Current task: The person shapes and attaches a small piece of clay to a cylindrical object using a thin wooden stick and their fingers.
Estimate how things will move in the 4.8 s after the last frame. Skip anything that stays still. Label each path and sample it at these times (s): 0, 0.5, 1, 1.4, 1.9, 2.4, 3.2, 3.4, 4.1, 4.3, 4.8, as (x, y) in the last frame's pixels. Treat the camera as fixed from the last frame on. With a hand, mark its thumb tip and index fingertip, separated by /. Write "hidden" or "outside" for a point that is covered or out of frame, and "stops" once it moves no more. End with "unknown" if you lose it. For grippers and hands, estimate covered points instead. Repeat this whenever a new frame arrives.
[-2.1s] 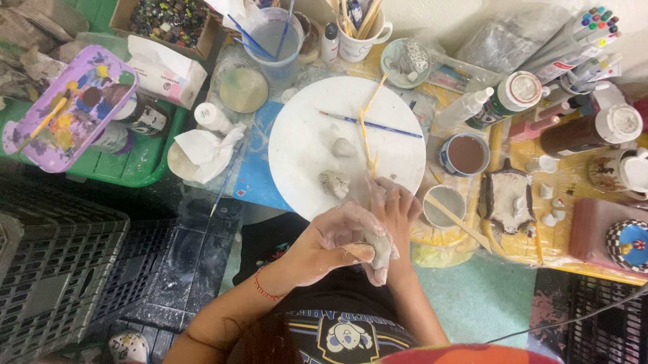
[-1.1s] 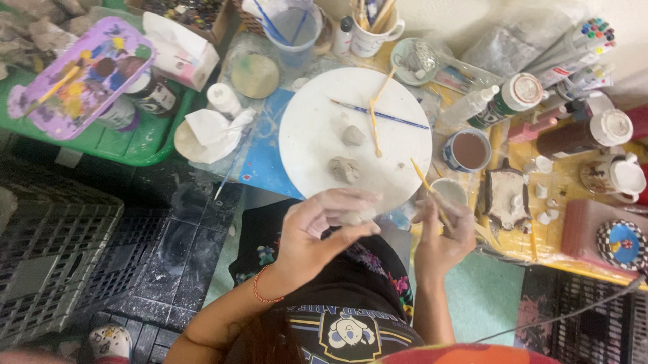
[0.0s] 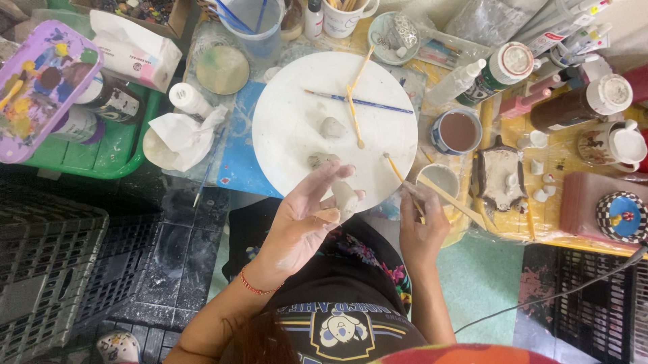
grey cylindrical clay piece: (343, 198) (338, 200) (336, 205) (337, 205) (331, 192) (335, 194) (357, 237) (364, 246) (373, 264) stops
thin yellow wooden stick: (405, 185) (401, 185) (400, 185) (390, 191) (371, 202) (477, 171) (492, 201) (480, 268) (448, 309) (447, 309) (442, 307)
left hand: (334, 218)/(337, 163) (327, 217)/(332, 177) (326, 215)/(331, 191) (332, 209)/(339, 180) (335, 194)/(334, 172) (337, 195)/(333, 175) (350, 255)/(352, 223) (359, 266)/(354, 237) (367, 286)/(367, 264) (369, 286)/(369, 265) (371, 283)/(363, 266)
right hand: (405, 193)/(408, 186) (399, 193)/(401, 187) (398, 192)/(402, 189) (394, 195)/(395, 193) (378, 209)/(379, 206) (475, 177)/(474, 178) (475, 183)/(478, 192) (491, 270)/(489, 267) (472, 333)/(482, 333) (472, 348)/(477, 336) (469, 336)/(464, 309)

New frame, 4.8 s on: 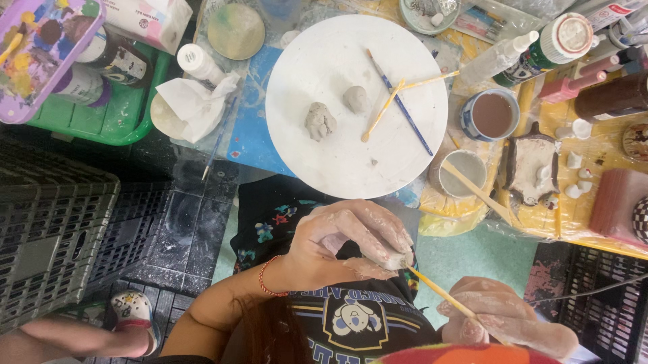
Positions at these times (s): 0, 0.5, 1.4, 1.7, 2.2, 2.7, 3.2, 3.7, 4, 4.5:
thin yellow wooden stick: (458, 305) (438, 304) (432, 314) (437, 315) (440, 311) (441, 311) (452, 312) (470, 318) stops
left hand: (387, 278)/(381, 260) (381, 276)/(376, 252) (380, 277)/(372, 250) (379, 277)/(373, 249) (378, 271)/(389, 244) (380, 275)/(394, 249) (375, 275)/(390, 248) (373, 273)/(393, 254) (375, 274)/(397, 257) (378, 277)/(398, 260)
right hand: (483, 337)/(481, 309) (439, 335)/(438, 309) (426, 330)/(437, 310) (444, 334)/(443, 318) (487, 352)/(458, 327) (493, 353)/(455, 322) (470, 349)/(486, 324) (497, 349)/(497, 316) (492, 347)/(492, 318) (490, 343)/(494, 312)

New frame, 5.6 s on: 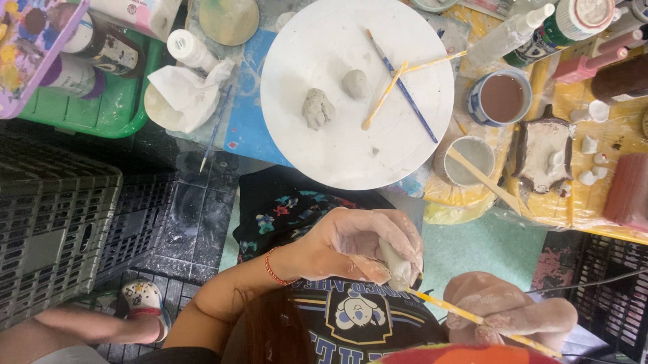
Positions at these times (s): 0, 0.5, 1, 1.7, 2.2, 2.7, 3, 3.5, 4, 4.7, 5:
thin yellow wooden stick: (480, 321) (487, 313) (469, 315) (436, 303) (429, 303) (425, 300) (425, 302) (423, 303) (422, 302) (418, 309) (422, 298)
left hand: (377, 281)/(399, 262) (382, 284)/(402, 247) (391, 277)/(374, 262) (391, 283)/(369, 269) (393, 282)/(369, 272) (390, 286)/(369, 278) (388, 288)/(368, 280) (389, 286)/(367, 276) (387, 285)/(365, 279) (391, 280)/(369, 276) (391, 277)/(364, 276)
right hand: (501, 342)/(507, 312) (501, 333)/(516, 307) (484, 345)/(484, 324) (453, 329)/(450, 303) (412, 304)/(424, 291) (411, 306)/(418, 288) (410, 311)/(419, 291) (407, 306)/(414, 291) (404, 301)/(416, 285) (406, 302)/(431, 293) (413, 301)/(426, 288)

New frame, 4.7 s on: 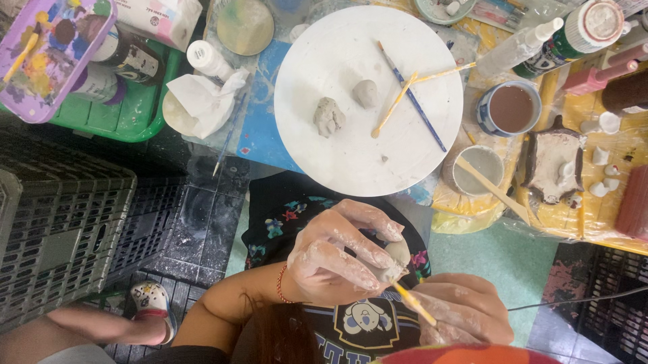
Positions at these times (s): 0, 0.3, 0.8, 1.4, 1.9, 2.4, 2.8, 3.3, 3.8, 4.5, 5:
grey cylindrical clay piece: (394, 260) (392, 260) (394, 259) (393, 263) (396, 261) (396, 258) (396, 258) (391, 239) stops
thin yellow wooden stick: (423, 312) (427, 302) (430, 304) (427, 309) (422, 316) (423, 313) (427, 308) (437, 288) (430, 289) (423, 305) (427, 300)
left hand: (397, 282)/(375, 276) (396, 278)/(370, 276) (399, 280)/(371, 276) (396, 282)/(370, 275) (398, 281)/(370, 276) (399, 279)/(371, 271) (400, 278)/(371, 272) (397, 258)/(365, 248) (395, 256)/(368, 247) (399, 258)/(370, 251) (394, 262)/(369, 254)
right hand: (412, 305)/(437, 297) (418, 304)/(431, 292) (427, 309)/(432, 291) (421, 315)/(429, 291) (411, 317)/(424, 299) (410, 311)/(426, 297) (418, 310)/(425, 301) (429, 296)/(453, 293) (425, 292)/(426, 280) (424, 308)/(431, 302) (422, 302)/(445, 294)

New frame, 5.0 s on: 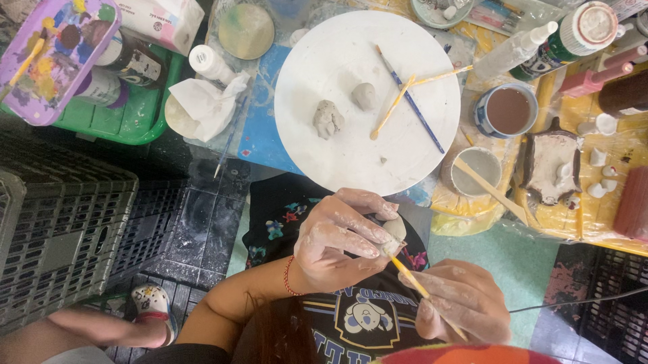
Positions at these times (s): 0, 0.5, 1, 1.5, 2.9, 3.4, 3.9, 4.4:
right hand: (420, 297)/(443, 289) (419, 300)/(443, 292) (418, 295)/(435, 290) (418, 295)/(441, 297) (417, 298)/(425, 290) (420, 302)/(436, 293) (418, 293)/(428, 290) (419, 299)/(436, 291)

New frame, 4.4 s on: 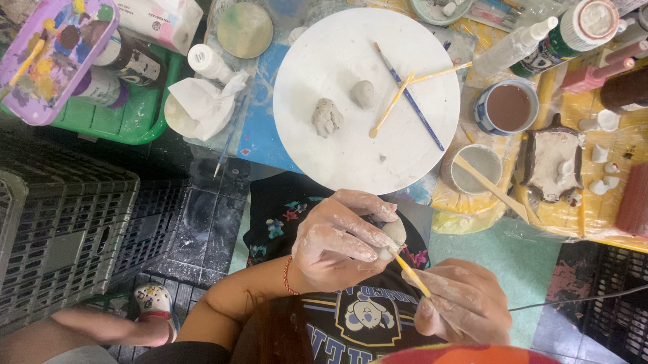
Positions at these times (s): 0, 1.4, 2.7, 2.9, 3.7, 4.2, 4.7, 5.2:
grey cylindrical clay piece: (391, 239) (392, 233) (391, 234) (390, 234) (350, 190) (371, 204) (395, 221) (398, 246)
thin yellow wooden stick: (425, 291) (421, 290) (424, 291) (418, 297) (417, 158) (398, 146) stops
left hand: (396, 257)/(368, 249) (395, 251)/(368, 245) (392, 254)/(369, 245) (391, 256)/(367, 244) (358, 205)/(327, 173) (374, 222)/(348, 186) (371, 233)/(377, 171) (379, 248)/(418, 227)
right hand: (416, 297)/(433, 288) (414, 291)/(432, 287) (416, 294)/(429, 288) (412, 295)/(427, 290) (413, 168)/(425, 161) (386, 220)/(403, 187) (408, 230)/(409, 206) (416, 252)/(400, 225)

